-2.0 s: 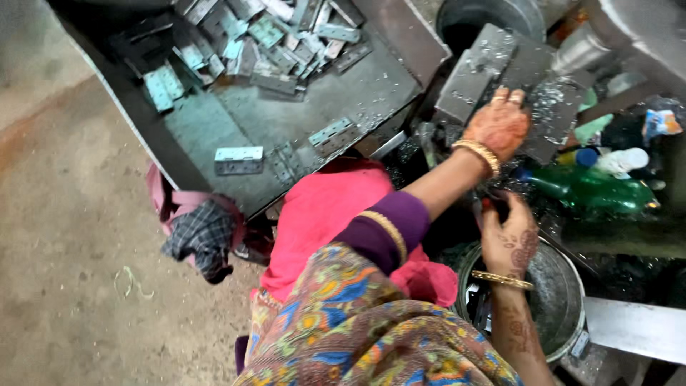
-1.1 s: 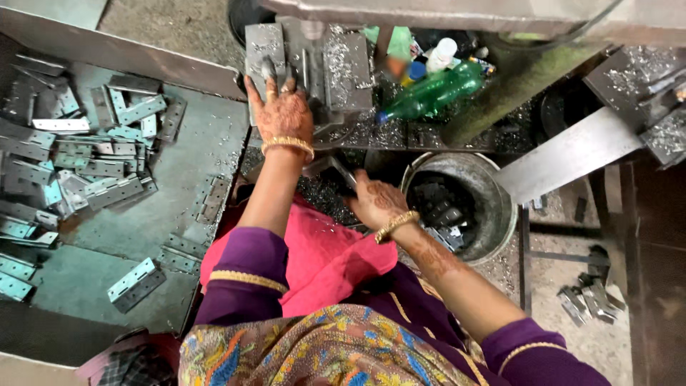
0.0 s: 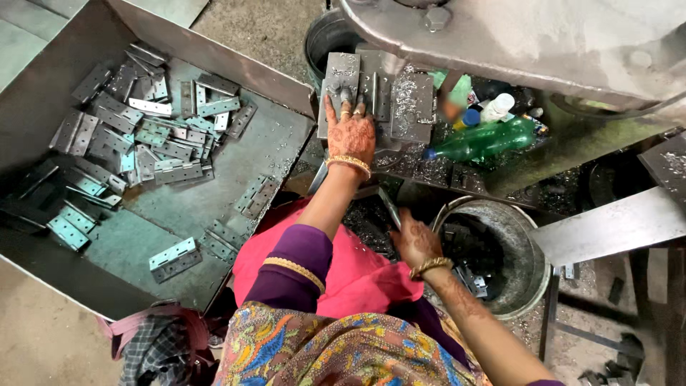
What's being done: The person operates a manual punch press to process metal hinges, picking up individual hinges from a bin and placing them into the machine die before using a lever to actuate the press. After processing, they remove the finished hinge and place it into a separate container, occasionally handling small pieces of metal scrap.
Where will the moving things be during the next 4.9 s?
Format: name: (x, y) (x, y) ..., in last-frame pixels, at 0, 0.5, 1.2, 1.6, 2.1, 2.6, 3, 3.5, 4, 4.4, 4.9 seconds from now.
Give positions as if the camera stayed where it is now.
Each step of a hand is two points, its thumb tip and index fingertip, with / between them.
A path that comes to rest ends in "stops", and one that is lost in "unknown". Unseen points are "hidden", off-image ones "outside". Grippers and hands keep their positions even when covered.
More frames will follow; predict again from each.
bent steel lever handle: (383, 196) (384, 194) (380, 190) (386, 202) (359, 176) (376, 170) (379, 173) (382, 177) (384, 181) (380, 184) (384, 191)
steel hinge: (374, 96) (375, 87) (366, 75) (368, 81) hidden hidden hidden hidden hidden hidden hidden
steel hinge: (241, 119) (241, 119) (241, 119) (241, 119) (239, 116) (260, 155) (373, 158) (385, 189) (374, 131) (373, 119) (375, 105)
shiny steel hinge: (219, 106) (219, 106) (219, 106) (219, 106) (220, 104) (234, 150) (248, 192) stops
left hand: (367, 128)/(366, 120) (366, 120)/(365, 114) (367, 111)/(365, 101) (345, 129)/(343, 104) (234, 131)/(223, 112) (250, 152)/(252, 148) (361, 176)/(360, 157) (371, 192)/(359, 164) (363, 163)/(372, 137) (369, 149)/(365, 136) (370, 135)/(366, 121)
right hand: (391, 232)/(402, 213) (394, 232)/(405, 220) (389, 223)/(399, 203) (388, 230)/(401, 211) (386, 182)/(391, 162) (385, 184)/(391, 167) (384, 197)/(400, 157) (400, 200)/(398, 179) (397, 200)/(395, 181) (383, 210)/(397, 181) (388, 225)/(402, 204)

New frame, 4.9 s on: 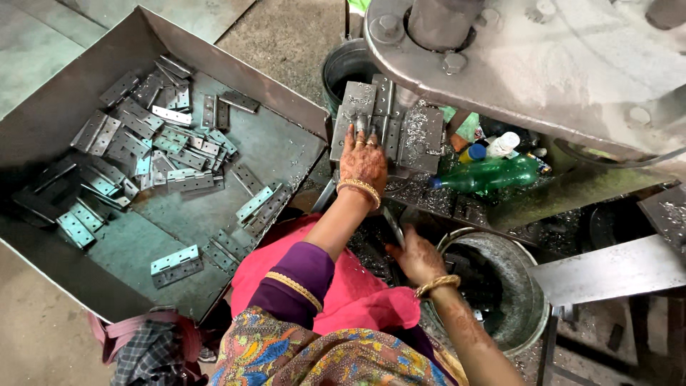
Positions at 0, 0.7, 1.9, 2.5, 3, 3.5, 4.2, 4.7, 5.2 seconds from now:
bent steel lever handle: (388, 214) (386, 213) (382, 223) (389, 211) (388, 208) (387, 214) (386, 220) (383, 232) (374, 209)
steel hinge: (386, 131) (383, 124) (385, 115) (396, 143) (385, 139) (385, 127) (387, 114) (374, 112) hidden
shiny steel hinge: (255, 203) (255, 203) (255, 203) (255, 203) (255, 203) (255, 203) (255, 203) (255, 203) (271, 201)
left hand: (379, 158)/(376, 145) (376, 154)/(374, 143) (378, 130)/(377, 116) (393, 156)/(396, 143) (377, 153)/(376, 142) (380, 142)/(378, 134) (376, 145)/(378, 132) (353, 157)/(353, 133) (255, 207)/(254, 204)
right hand: (390, 248)/(405, 229) (392, 248)/(406, 236) (388, 259)/(399, 248) (389, 222)/(401, 203) (386, 235)/(405, 210) (393, 246)/(409, 230) (392, 258)/(405, 241) (388, 258)/(404, 238) (394, 218)/(401, 198)

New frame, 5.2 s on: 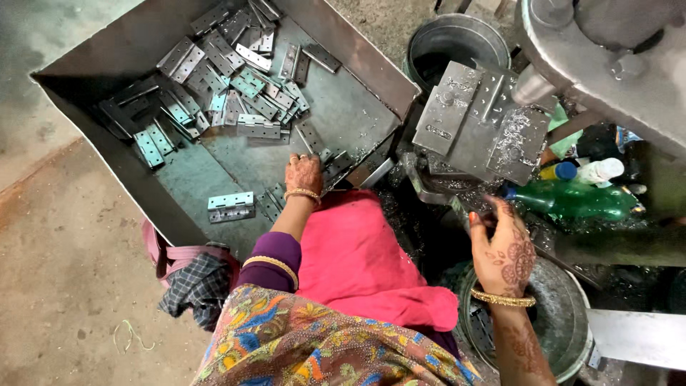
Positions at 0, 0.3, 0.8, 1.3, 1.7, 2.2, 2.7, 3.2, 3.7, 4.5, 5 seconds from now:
bent steel lever handle: (452, 202) (466, 206) (467, 205) (469, 203) (465, 202) (459, 205) (455, 209) (451, 216) (478, 207) (456, 210) (452, 214)
shiny steel hinge: (330, 164) (369, 142) (484, 207) (485, 132) (495, 125) (493, 98) (495, 98) (496, 89) (489, 165) (489, 116) (502, 105)
left hand: (311, 167)/(311, 163) (362, 157)/(361, 145) (463, 208)/(464, 187) (457, 142)/(460, 119) (467, 159)/(465, 141) (475, 138)/(471, 124) (476, 131)/(473, 119) (481, 119)/(479, 104) (462, 173)/(473, 160) (474, 141)/(473, 129) (483, 133)/(481, 119)
right hand: (473, 217)/(487, 198) (471, 222)/(490, 199) (484, 226)/(496, 203) (478, 218)/(503, 195) (455, 233)/(481, 205) (457, 242)/(477, 223) (452, 250)/(471, 236) (448, 254)/(463, 241) (472, 219)/(499, 197) (453, 245)/(473, 228) (450, 254)/(462, 245)

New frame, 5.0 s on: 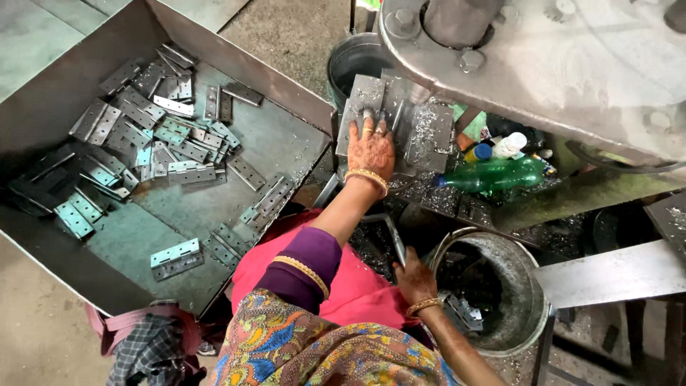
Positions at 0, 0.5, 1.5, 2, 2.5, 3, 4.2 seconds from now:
bent steel lever handle: (388, 222) (386, 227) (382, 233) (391, 208) (400, 209) (393, 211) (394, 209)
dark steel hinge: (270, 199) (270, 199) (270, 199) (277, 197) (331, 142) (393, 136) (356, 159)
left hand: (389, 146)/(387, 135) (383, 143)/(384, 132) (356, 147)/(359, 126) (264, 202)/(251, 186) (322, 167)/(321, 155) (386, 156)/(386, 144) (354, 168)/(347, 152)
right hand: (395, 259)/(404, 248) (392, 264)/(406, 249) (389, 261)/(401, 246) (398, 230)/(409, 211) (403, 225)/(413, 209) (391, 239)/(411, 214) (385, 243)/(401, 218)

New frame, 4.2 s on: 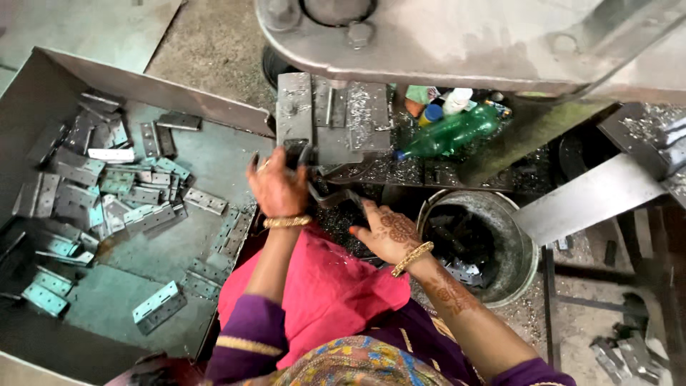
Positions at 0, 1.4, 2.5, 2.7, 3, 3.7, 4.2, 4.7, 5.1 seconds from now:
bent steel lever handle: (352, 196) (339, 179) stops
small white and blue wrapper: hidden hidden hidden hidden hidden (364, 196) (297, 257) (270, 265) (271, 273)
small black finger cap: hidden (233, 275) (183, 231) stops
left hand: (304, 164)/(293, 150) (234, 280)/(228, 261) (246, 290)/(241, 278) (246, 292)/(243, 277) (249, 286)/(245, 275) (295, 264)/(291, 241) (292, 273)/(289, 253) (257, 287)/(257, 264) (240, 295)/(243, 275)
right hand: (355, 230)/(366, 200) (276, 226)/(280, 212) (468, 94)/(476, 85) (468, 93)/(478, 83) (465, 91)/(478, 81) (365, 242)/(376, 210) (314, 274)/(305, 247) (279, 259)/(277, 252) (292, 257)/(287, 256)

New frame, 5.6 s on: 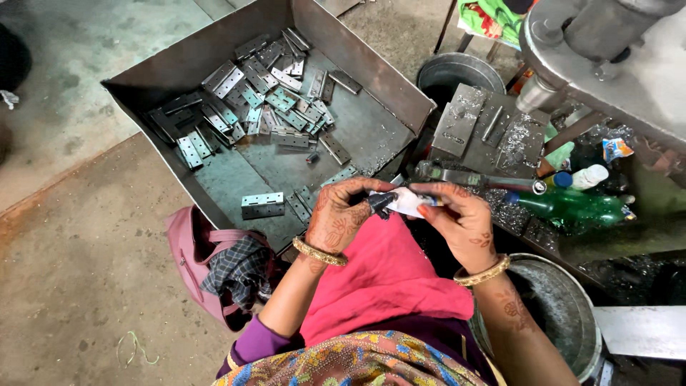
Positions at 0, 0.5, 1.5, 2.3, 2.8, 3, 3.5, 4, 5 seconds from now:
small white and blue wrapper: (407, 202) (417, 192) (401, 155) (384, 198) (378, 192) (380, 198) (385, 229) (371, 234) (311, 197)
left hand: (374, 203)/(389, 187) (388, 184)/(395, 176) (387, 209)/(387, 198) (370, 211)/(378, 191) (362, 213)/(372, 191) (355, 220)/(370, 194) (371, 260)/(382, 233) (364, 255)/(376, 239) (309, 208)/(309, 198)
right hand: (425, 212)/(418, 188) (445, 201)/(428, 199) (404, 191)/(376, 178) (388, 209)/(379, 199) (382, 206)/(395, 203) (383, 213)/(386, 207) (386, 231)/(391, 228) (385, 229)/(379, 209) (326, 166)/(320, 158)

